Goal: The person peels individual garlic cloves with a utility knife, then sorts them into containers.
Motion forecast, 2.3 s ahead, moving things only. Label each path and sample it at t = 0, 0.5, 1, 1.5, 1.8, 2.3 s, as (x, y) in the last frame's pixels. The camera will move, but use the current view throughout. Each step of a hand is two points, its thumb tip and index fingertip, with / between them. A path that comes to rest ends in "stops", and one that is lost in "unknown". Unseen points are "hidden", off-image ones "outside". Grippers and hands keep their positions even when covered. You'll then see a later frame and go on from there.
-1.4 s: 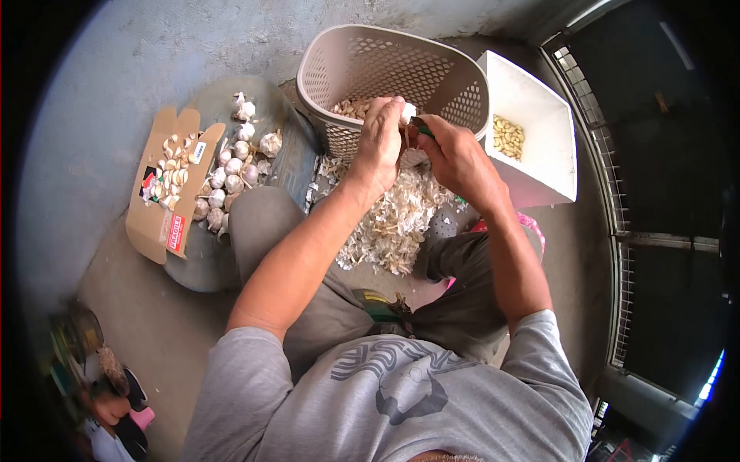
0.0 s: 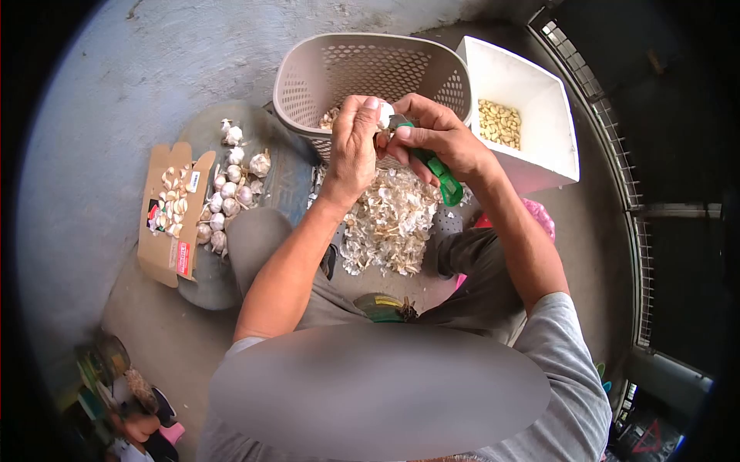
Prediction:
white garlic bulb: (383, 114) (365, 109) (369, 110) (368, 110) (376, 117) (370, 114)
green utility knife: (430, 161) (423, 150) (420, 151) (397, 127) (391, 124) (416, 154)
left hand: (369, 99)/(388, 109) (352, 93)/(372, 100) (358, 96)/(375, 103) (357, 98)/(373, 106) (368, 104)/(374, 108) (355, 96)/(379, 102)
right hand: (401, 129)/(393, 126) (385, 127)/(378, 111) (383, 128)/(380, 107) (386, 133)/(380, 107) (386, 131)/(385, 111) (380, 120)/(375, 115)

